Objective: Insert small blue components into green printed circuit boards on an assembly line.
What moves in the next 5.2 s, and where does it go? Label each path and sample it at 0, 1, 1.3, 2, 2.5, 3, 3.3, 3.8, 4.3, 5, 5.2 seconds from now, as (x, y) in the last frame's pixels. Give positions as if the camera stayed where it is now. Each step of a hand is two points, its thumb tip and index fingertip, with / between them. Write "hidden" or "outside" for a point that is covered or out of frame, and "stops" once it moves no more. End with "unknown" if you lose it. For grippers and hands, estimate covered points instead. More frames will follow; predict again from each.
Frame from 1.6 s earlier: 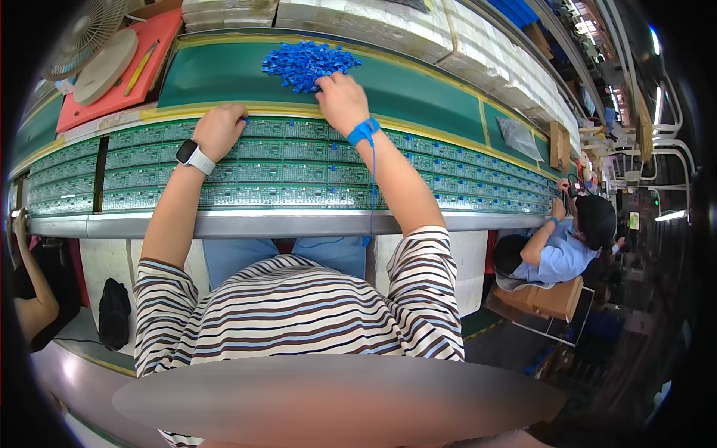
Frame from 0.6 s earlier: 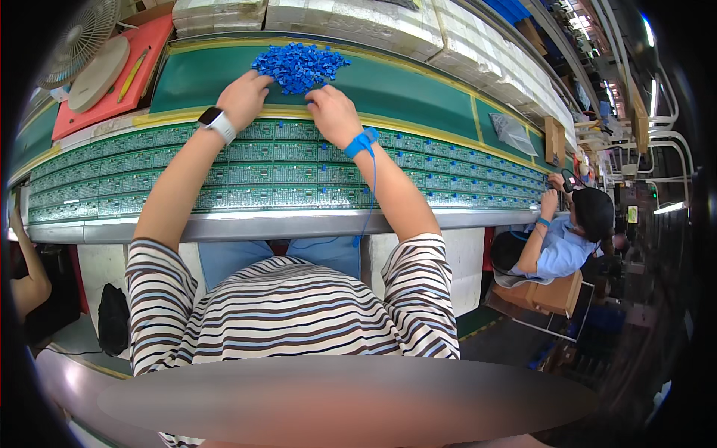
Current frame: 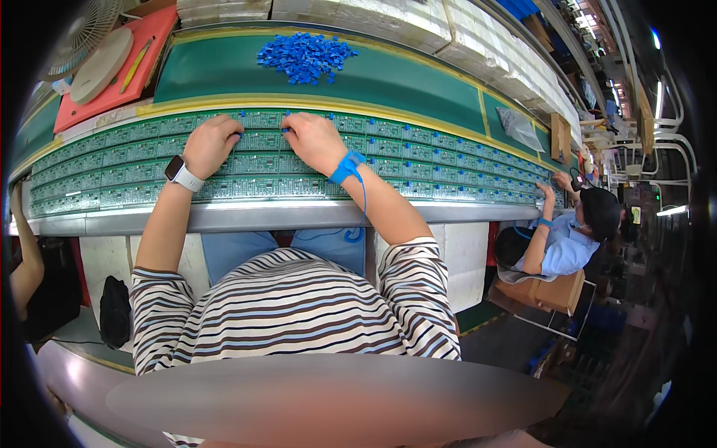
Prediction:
green circuit board panel: (280, 153) (280, 153) (279, 153) (334, 154) stops
small blue component: (286, 130) (288, 133) (331, 136) stops
small blue component: (239, 133) (287, 133) stops
small blue component: hidden hidden hidden (333, 71) (333, 157) stops
small blue component: hidden hidden hidden (293, 76) (288, 117) (282, 155) stops
small blue component: hidden hidden hidden hidden hidden hidden hidden hidden (290, 77) (298, 84) (286, 138)
small blue component: hidden hidden hidden hidden hidden hidden hidden hidden hidden (329, 99) (327, 166)
left hand: (234, 136)/(236, 130) (211, 163)/(207, 150) (215, 166)/(209, 150) (293, 81)/(284, 76) (281, 116)/(282, 112) (277, 156)/(278, 152) (275, 159)/(275, 156) (277, 162)/(279, 158) (287, 84)/(286, 81) (291, 87)/(292, 84) (282, 140)/(282, 136)
right hand: (288, 134)/(285, 128) (295, 137)/(294, 135) (293, 127)/(292, 122) (336, 84)/(334, 83) (333, 161)/(333, 156) (336, 159)/(333, 153) (336, 160)/(335, 154) (334, 160)/(332, 154) (331, 159)/(330, 152) (328, 103)/(333, 101) (327, 171)/(332, 163)

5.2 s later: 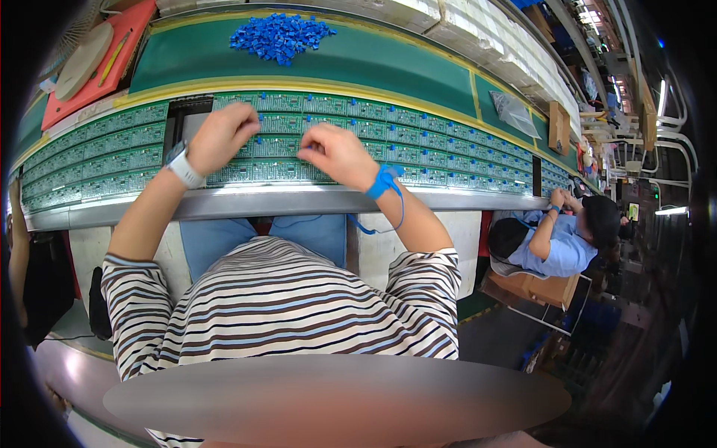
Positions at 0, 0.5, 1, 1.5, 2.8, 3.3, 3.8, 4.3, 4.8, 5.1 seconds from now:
green circuit board panel: (110, 152) (110, 152) (110, 152) (110, 152) (170, 144) (194, 142) stops
small blue component: (257, 122) (256, 164) (258, 163) (256, 164) hidden hidden hidden hidden hidden hidden
small blue component: (301, 150) (309, 165) (313, 163) (312, 161) hidden hidden hidden hidden hidden hidden
small blue component: hidden hidden hidden hidden (249, 58) (246, 57) (242, 98) (244, 100) hidden hidden
small blue component: hidden hidden hidden hidden hidden hidden (215, 61) (191, 87) (194, 90) (203, 104)
left hand: (254, 124)/(254, 121) (251, 167)/(254, 159) (250, 168)/(254, 162) (215, 165)/(217, 145) (200, 193)/(192, 161) (206, 99)/(207, 85) (214, 67)/(213, 62) (193, 89)/(193, 82) (193, 92)/(195, 88) (201, 104)/(203, 99)
right hand: (301, 155)/(306, 147) (310, 171)/(307, 163) (317, 166)/(315, 160) (316, 166)/(314, 163) (247, 62)/(248, 56) (245, 63)/(249, 56) (244, 100)/(242, 94) (246, 102)/(245, 99) (249, 84)/(251, 77) (253, 76)/(251, 71)

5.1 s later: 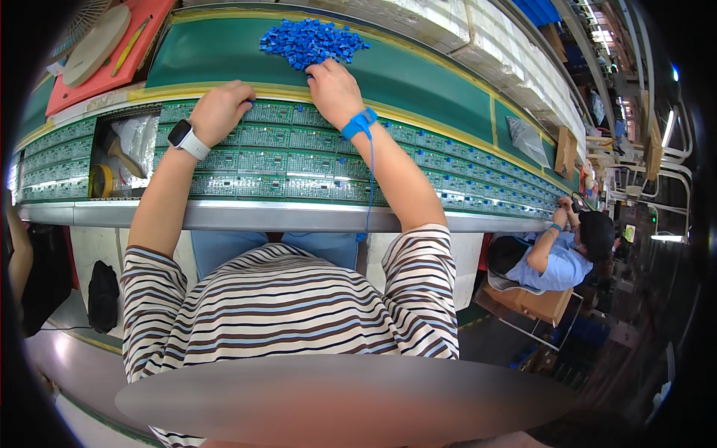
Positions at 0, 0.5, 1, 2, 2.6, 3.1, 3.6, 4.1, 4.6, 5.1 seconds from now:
small blue component: (309, 75) (305, 107) stops
small blue component: hidden hidden hidden (253, 73) (245, 120) (254, 127) stops
small blue component: hidden hidden hidden hidden (329, 72) (315, 88) (302, 135) (314, 128) (306, 151) (307, 154)
small blue component: hidden hidden hidden hidden hidden hidden hidden (267, 57) (261, 106) (249, 153)
left hand: (247, 103)/(250, 97) (249, 104)/(248, 100) (256, 99)/(253, 92) (254, 72)/(253, 65) (241, 122)/(243, 113) (249, 129)/(251, 126) (248, 130)/(251, 126) (263, 58)/(263, 53) (254, 107)/(260, 101) (244, 155)/(245, 149)
right hand: (309, 80)/(308, 74) (310, 108)/(306, 101) (314, 116)/(307, 107) (308, 134)/(307, 128) (326, 76)/(330, 69) (318, 94)/(316, 89) (308, 140)/(304, 134) (316, 132)/(315, 127) (312, 155)/(309, 149) (309, 157)/(308, 153)

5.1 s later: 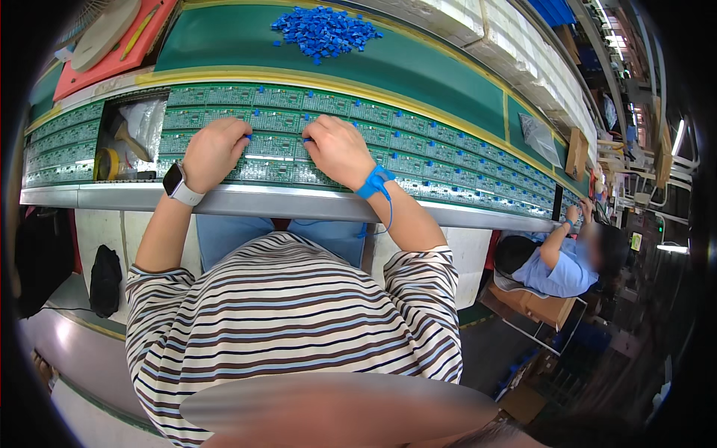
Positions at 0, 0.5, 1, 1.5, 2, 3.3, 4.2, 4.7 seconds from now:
green circuit board panel: (250, 131) (250, 131) (250, 131) (250, 131) (250, 131) (250, 131) (273, 132) (292, 133)
small blue component: hidden hidden (318, 58) (307, 109) (308, 164) (307, 165) (324, 166) hidden
small blue component: hidden hidden hidden (278, 39) (250, 150) (254, 163) (274, 163) hidden
small blue component: hidden hidden hidden hidden hidden hidden (328, 51) (300, 52)
left hand: (243, 139)/(244, 133) (246, 138)/(248, 133) (250, 137)/(251, 132) (274, 44)/(271, 39) (244, 154)/(247, 145) (249, 171)/(247, 163) (255, 206)/(251, 165) (271, 84)/(271, 79)
right hand: (309, 143)/(308, 138) (306, 136)/(306, 124) (313, 64)/(321, 60) (312, 110)/(312, 104) (310, 169)/(307, 163) (310, 170)/(310, 164) (323, 55)/(328, 50) (300, 57)/(303, 54)

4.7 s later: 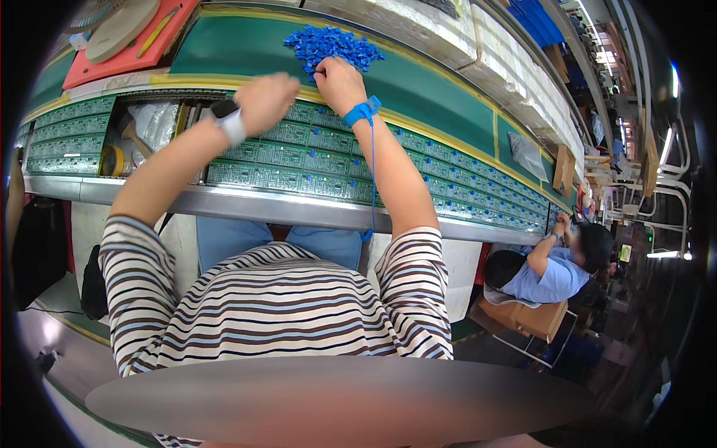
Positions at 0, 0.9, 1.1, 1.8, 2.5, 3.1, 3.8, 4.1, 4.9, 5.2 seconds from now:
small blue component: (317, 71) (273, 100) stops
small blue component: hidden (227, 77) (221, 79) (224, 92) (241, 90) (237, 93) (231, 97) stops
small blue component: hidden hidden hidden (312, 70) (296, 98) (270, 123) stops
small blue component: hidden hidden hidden hidden hidden (285, 76) (223, 118) stops
small blue component: hidden hidden hidden hidden hidden hidden hidden hidden (310, 72) (293, 111)
left hand: (290, 99)/(290, 94) (235, 81)/(230, 76) (231, 85)/(226, 80) (223, 96)/(228, 89) (239, 90)/(243, 85) (282, 83)/(282, 76) (220, 123)/(224, 116) (220, 121)/(223, 115) (220, 122)/(223, 116) (253, 99)/(256, 97)
right hand: (317, 75)/(319, 73) (283, 106)/(286, 103) (283, 107)/(286, 103) (319, 81)/(323, 75) (303, 108)/(307, 104) (278, 131)/(278, 125) (278, 129)/(279, 125) (282, 117)/(281, 107) (314, 80)/(313, 76) (298, 118)/(296, 112)

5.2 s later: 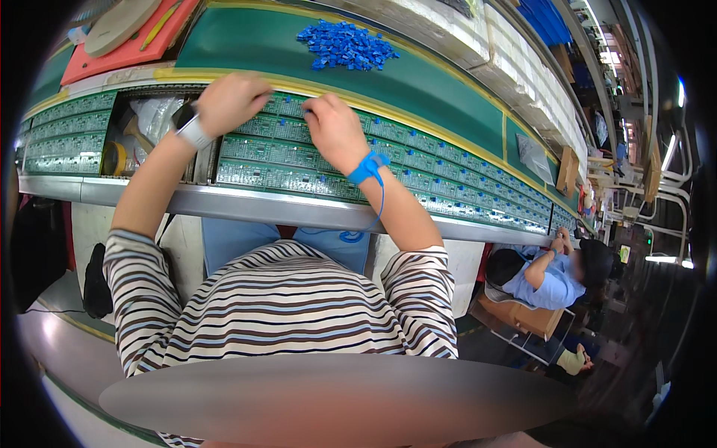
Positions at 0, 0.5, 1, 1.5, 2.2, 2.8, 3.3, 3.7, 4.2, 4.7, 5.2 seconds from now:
small blue component: (306, 110) (282, 142) (275, 146) (285, 149) stops
small blue component: hidden (305, 69) (228, 120) (227, 140) (227, 139) (240, 141) (240, 141) (240, 141) (240, 141) (240, 141) hidden
small blue component: hidden hidden hidden hidden (325, 66) (322, 67) (287, 172) stops
small blue component: hidden hidden hidden hidden hidden (311, 60) (263, 127) (234, 165) (233, 165) (237, 167) hidden
left hand: (262, 95)/(265, 93) (308, 74)/(304, 69) (223, 122)/(221, 116) (222, 144)/(225, 136) (215, 148)/(220, 134) (309, 63)/(305, 58) (262, 132)/(261, 125) (230, 169)/(233, 161) (228, 169)/(229, 162) (233, 173)/(236, 163) (232, 166)/(234, 156)
right hand: (307, 115)/(306, 109) (285, 149)/(282, 142) (282, 151)/(281, 144) (285, 142)/(283, 130) (325, 71)/(325, 66) (324, 75)/(321, 72) (293, 174)/(291, 168) stops

